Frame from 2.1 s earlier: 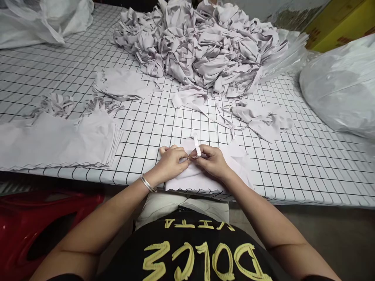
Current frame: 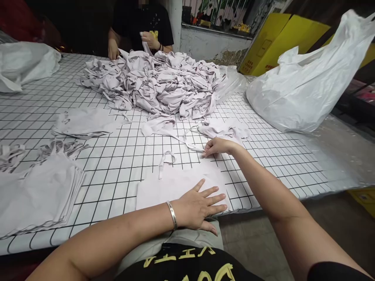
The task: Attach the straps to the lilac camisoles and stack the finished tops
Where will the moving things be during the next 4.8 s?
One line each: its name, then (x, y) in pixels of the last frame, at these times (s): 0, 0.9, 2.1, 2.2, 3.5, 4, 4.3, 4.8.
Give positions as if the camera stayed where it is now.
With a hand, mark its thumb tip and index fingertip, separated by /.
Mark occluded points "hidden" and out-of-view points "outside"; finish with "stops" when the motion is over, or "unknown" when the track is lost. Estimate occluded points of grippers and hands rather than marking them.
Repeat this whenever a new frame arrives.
lilac camisole with straps: (179, 186) (179, 186) (189, 197) (188, 198) (188, 200) stops
left hand: (220, 233)/(229, 209) (220, 234)/(229, 210) (204, 181)/(198, 174) (202, 186)/(194, 180) (199, 181)/(196, 184) (198, 180)/(194, 186) stops
right hand: (204, 157)/(208, 153) (208, 114)/(208, 112) (227, 159)/(225, 157) (220, 161)/(220, 158) (201, 177)/(200, 175) stops

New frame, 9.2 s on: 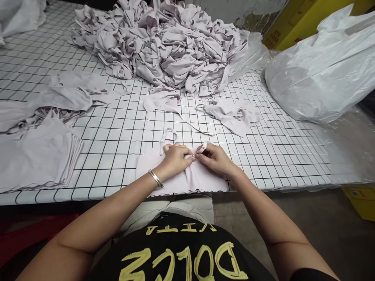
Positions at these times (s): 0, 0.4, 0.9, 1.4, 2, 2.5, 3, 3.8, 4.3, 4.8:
lilac camisole with straps: (185, 176) (184, 177) (187, 174) (184, 172) (183, 197) hidden hidden hidden hidden hidden
lilac camisole with straps: (69, 93) (69, 93) (69, 93) (69, 93) (69, 93) (69, 93) (69, 93) (78, 91) (117, 78) (119, 65)
left hand: (195, 158)/(194, 160) (193, 157)/(193, 161) (193, 162)/(193, 153) (144, 194)/(146, 190) (134, 188)/(129, 182) unknown
right hand: (197, 155)/(197, 156) (197, 158)/(195, 158) (201, 139)/(200, 141) (225, 177)/(231, 179) (230, 185)/(233, 180) (96, 62)/(89, 54) (37, 168)/(32, 165) (106, 136)/(115, 136) (170, 125)/(171, 127) (162, 99)/(164, 101)

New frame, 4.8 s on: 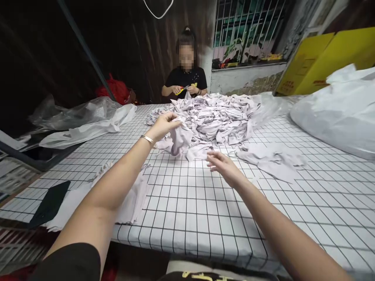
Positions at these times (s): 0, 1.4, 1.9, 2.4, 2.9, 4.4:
lilac camisole with straps: (180, 139) (221, 187) (212, 196) (213, 186) (232, 173) (203, 189)
left hand: (184, 124)/(179, 122) (222, 166)/(224, 164) (183, 175)/(175, 175) (205, 165)/(198, 162) (180, 160)/(183, 162) (168, 180)/(171, 180)
right hand: (207, 156)/(206, 156) (236, 185)/(225, 177) (272, 168)/(278, 170) (232, 163)/(230, 161) (286, 160)/(290, 164) (237, 195)/(233, 188)

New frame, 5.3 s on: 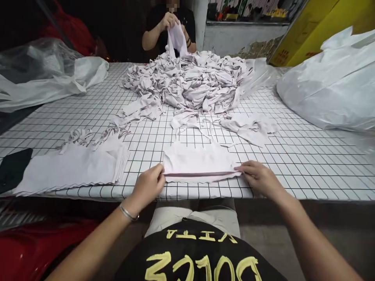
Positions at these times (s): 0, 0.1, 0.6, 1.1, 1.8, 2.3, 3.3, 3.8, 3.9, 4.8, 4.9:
lilac camisole with straps: (200, 162) (199, 164) (191, 175) (192, 175) (196, 170) (186, 177) (191, 175) stops
left hand: (161, 174)/(163, 175) (158, 183)/(162, 185) (163, 168)/(165, 167) (180, 140)/(176, 140) (177, 143)/(173, 142) (184, 141)/(192, 152) (177, 125)/(180, 126) (182, 161)/(178, 160) (182, 161)/(179, 161) (184, 160)/(182, 163) (184, 160)/(182, 163)
right hand: (244, 169)/(236, 167) (243, 179)/(235, 176) (201, 161)/(194, 158) (186, 149)/(182, 147) (189, 135)/(197, 136) (192, 158)/(196, 162) (181, 158)/(185, 156) (188, 145)/(190, 144) (188, 147)/(191, 146) (188, 158)/(189, 158) (188, 158)/(189, 159)

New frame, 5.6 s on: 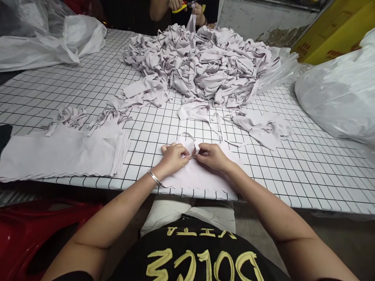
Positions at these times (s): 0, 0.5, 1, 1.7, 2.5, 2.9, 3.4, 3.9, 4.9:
lilac camisole with straps: (200, 174) (200, 174) (199, 172) (206, 167) (201, 168) (216, 172) (209, 173) (211, 174) (205, 174)
left hand: (191, 157)/(189, 159) (191, 157)/(189, 159) (189, 159)/(184, 159) (184, 195)/(191, 182) (240, 209)/(248, 186) (232, 132)/(239, 149) (236, 140)/(243, 144) (225, 155)/(217, 154) (223, 163)/(218, 164)
right hand: (196, 156)/(200, 158) (194, 156)/(196, 158) (186, 143)/(188, 144) (246, 160)/(243, 156) (220, 107)/(221, 107) (242, 121)/(239, 119) (239, 170)/(232, 166) (247, 147)/(248, 148) (226, 160)/(226, 159)

